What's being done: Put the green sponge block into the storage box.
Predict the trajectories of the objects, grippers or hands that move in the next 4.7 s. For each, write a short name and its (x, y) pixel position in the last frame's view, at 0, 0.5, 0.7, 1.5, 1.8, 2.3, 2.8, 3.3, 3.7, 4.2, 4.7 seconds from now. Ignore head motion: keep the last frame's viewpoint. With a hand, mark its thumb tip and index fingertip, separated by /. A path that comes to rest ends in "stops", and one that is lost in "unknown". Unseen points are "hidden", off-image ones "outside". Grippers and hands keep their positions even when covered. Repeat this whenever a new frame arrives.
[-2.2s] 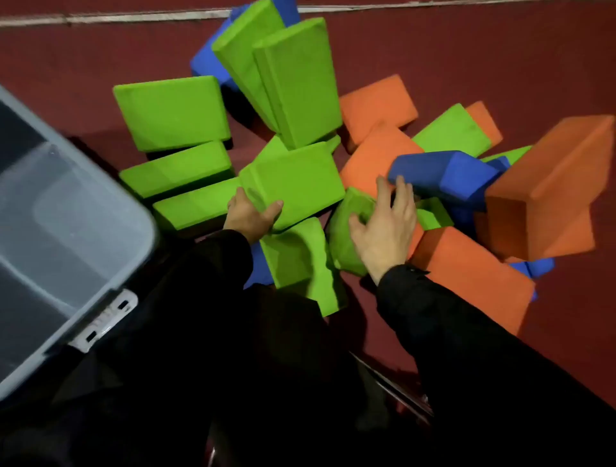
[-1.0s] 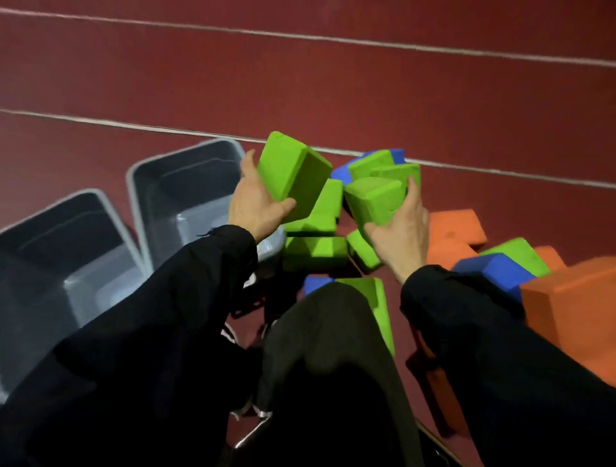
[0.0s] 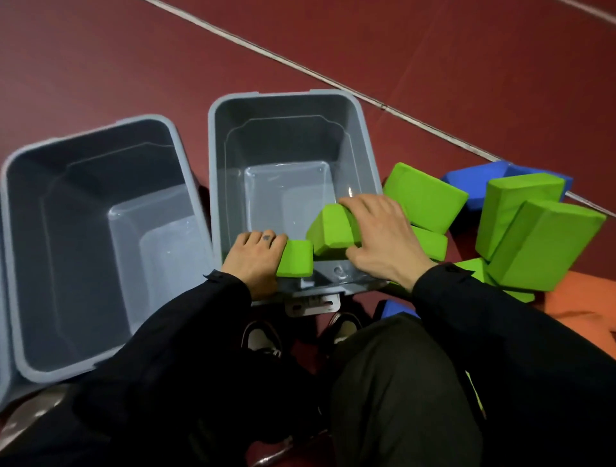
green sponge block: (289, 258) (283, 262) (282, 268) (280, 263) (270, 256) (274, 260) stops
green sponge block: (337, 231) (331, 255) (329, 259) (332, 262) (341, 254) stops
green sponge block: (426, 243) (426, 243) (426, 243) (426, 243) (426, 243) (426, 243) (426, 243) (417, 238) (531, 197) (297, 172) (276, 221)
green sponge block: (418, 276) (418, 276) (418, 276) (418, 276) (418, 276) (418, 276) (430, 274) (438, 282) (490, 277) (489, 189) (342, 177)
left hand: (270, 282)/(276, 248) (262, 280)/(274, 244) (262, 284)/(273, 254) (300, 262)/(295, 241) (324, 248)/(316, 228) (413, 294)/(415, 285) (425, 263)/(428, 251) (434, 261)/(450, 223) (497, 224)/(511, 158) (270, 211)/(252, 141) (243, 240)/(255, 201)
right hand: (355, 251)/(344, 203) (346, 275)/(324, 233) (342, 276)/(319, 235) (319, 268)/(324, 237) (324, 259)/(326, 229) (454, 309)/(454, 299) (431, 301)/(444, 267) (449, 315)/(463, 281) (500, 315)/(529, 276) (507, 225)/(587, 167) (354, 194)/(377, 138)

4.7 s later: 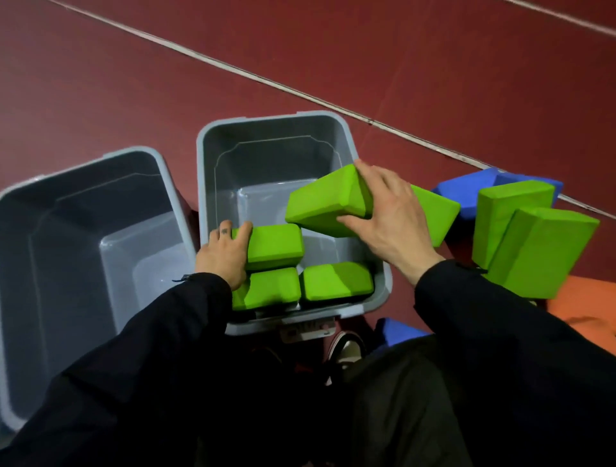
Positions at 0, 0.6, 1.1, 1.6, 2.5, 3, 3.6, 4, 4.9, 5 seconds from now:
green sponge block: (329, 201) (326, 234) (323, 244) stops
green sponge block: (471, 395) (471, 395) (471, 395) (471, 395) (474, 382) (575, 357) outside (612, 271) (493, 218) (455, 204)
green sponge block: (542, 252) (542, 252) (542, 252) (542, 252) (542, 252) (542, 252) (542, 252) (554, 245) (506, 261) (513, 249)
left hand: (234, 269)/(244, 227) (253, 271)/(252, 241) (280, 268)/(272, 232) (398, 259)/(400, 237) (449, 369)/(431, 310) (548, 356)/(519, 297) outside/(592, 336) (582, 287)/(536, 230) (470, 244)/(431, 185) (436, 228)/(394, 162)
right hand: (341, 218)/(361, 162) (319, 258)/(313, 212) (289, 268)/(301, 231) (434, 238)/(430, 237) (464, 378)/(485, 365) (582, 380)/(579, 371) (600, 425)/(592, 407) (574, 290)/(595, 267) (571, 286)/(608, 243) (583, 272)/outside

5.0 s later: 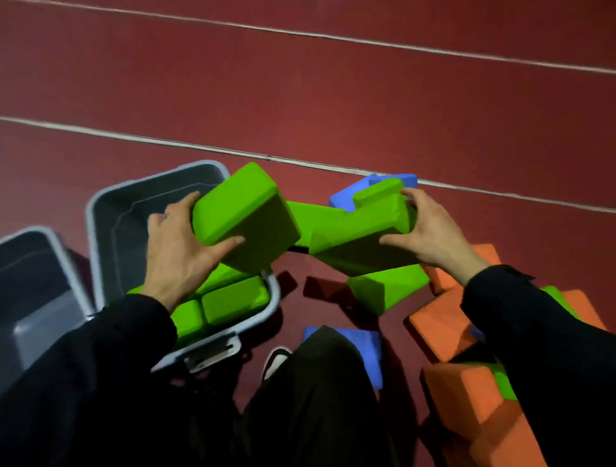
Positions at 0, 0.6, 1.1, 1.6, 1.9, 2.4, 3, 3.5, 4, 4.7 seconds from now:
green sponge block: (245, 217) (71, 226) (124, 246) (142, 263) (147, 268) (151, 268) stops
green sponge block: (364, 236) (212, 183) (194, 206) (208, 240) (212, 246) (218, 250) (210, 248) stops
green sponge block: (377, 193) (377, 193) (377, 193) (377, 193) (377, 193) (377, 193) (377, 193) (377, 193) (380, 207) (383, 212)
left hand: (241, 238)/(199, 196) (67, 248)/(8, 202) (120, 266)/(96, 229) (133, 288)/(115, 255) (140, 282)/(126, 259) (165, 289)/(161, 259) (221, 256)/(219, 239) (313, 258)/(310, 245) (309, 223)/(300, 207) (313, 220)/(291, 204)
right hand: (379, 242)/(401, 196) (187, 190)/(217, 144) (174, 212)/(174, 167) (186, 259)/(170, 226) (180, 266)/(178, 234) (179, 271)/(189, 238) (226, 235)/(224, 229) (374, 284)/(377, 281) (371, 237)/(383, 210) (375, 205)/(372, 195)

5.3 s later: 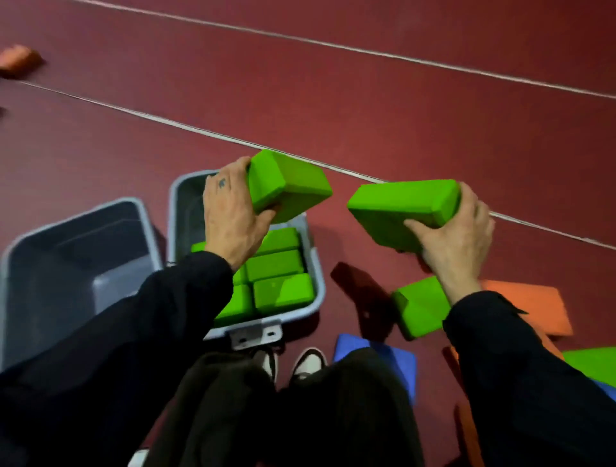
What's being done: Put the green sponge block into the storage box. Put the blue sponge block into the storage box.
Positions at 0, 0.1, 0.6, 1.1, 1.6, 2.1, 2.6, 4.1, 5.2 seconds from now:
green sponge block: (287, 185) (239, 190) (184, 195) (199, 217) (206, 225) (207, 228) (214, 229) stops
green sponge block: (404, 212) (367, 201) (255, 178) (257, 199) (264, 216) (261, 220) stops
left hand: (272, 209)/(246, 163) (222, 214)/(187, 168) (189, 214)/(170, 174) (210, 234)/(203, 200) (219, 234)/(214, 206) (229, 237)/(221, 214) (240, 230)/(235, 214) (412, 223)/(403, 209) (398, 222)/(395, 226)
right hand: (405, 222)/(460, 187) (371, 207)/(427, 174) (252, 183)/(273, 137) (247, 210)/(243, 168) (244, 231)/(243, 195) (233, 232)/(243, 206) (263, 231)/(263, 219) (494, 257)/(490, 251) (442, 243)/(448, 255)

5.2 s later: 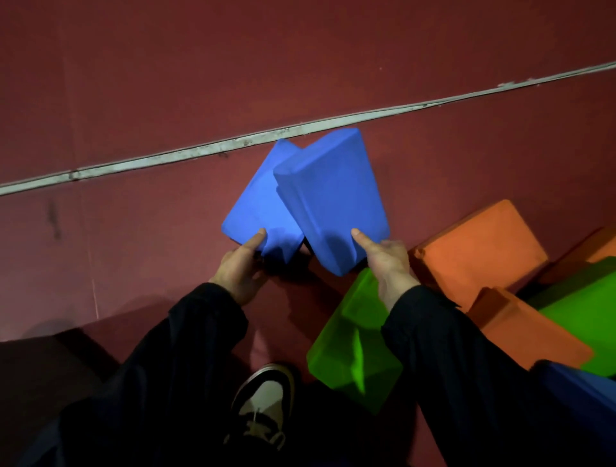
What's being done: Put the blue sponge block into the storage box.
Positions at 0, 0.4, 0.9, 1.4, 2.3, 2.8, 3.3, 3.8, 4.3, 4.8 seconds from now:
blue sponge block: (265, 204) (266, 199) (208, 257) hidden outside outside outside outside outside outside
blue sponge block: (332, 199) (338, 194) (350, 222) hidden outside outside outside outside outside outside
left hand: (266, 235)/(266, 242) (276, 232)/(275, 240) (231, 314)/(190, 300) unknown
right hand: (353, 232)/(369, 237) (354, 215)/(368, 223) (386, 293)/(369, 274) unknown

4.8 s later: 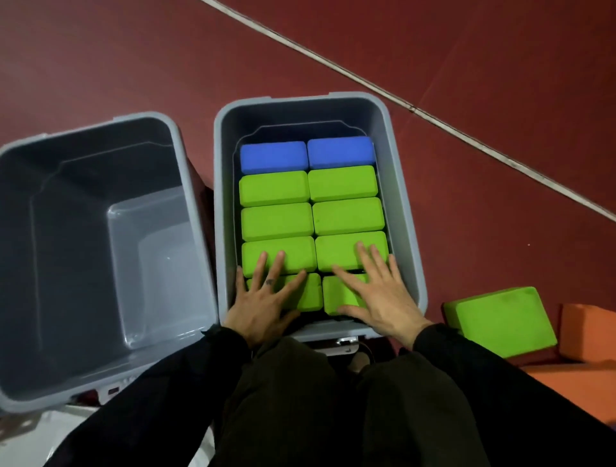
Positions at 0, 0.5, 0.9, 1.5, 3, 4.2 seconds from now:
left hand: (302, 308)/(303, 266) (313, 316)/(320, 271) (333, 290)/(333, 288) (319, 303)/(329, 288) (312, 255)/(296, 212) (281, 213)/(276, 230)
right hand: (339, 307)/(337, 261) (342, 296)/(341, 261) (360, 277)/(359, 291) (356, 283)/(360, 292) (323, 253)/(332, 212) (331, 218)/(329, 222)

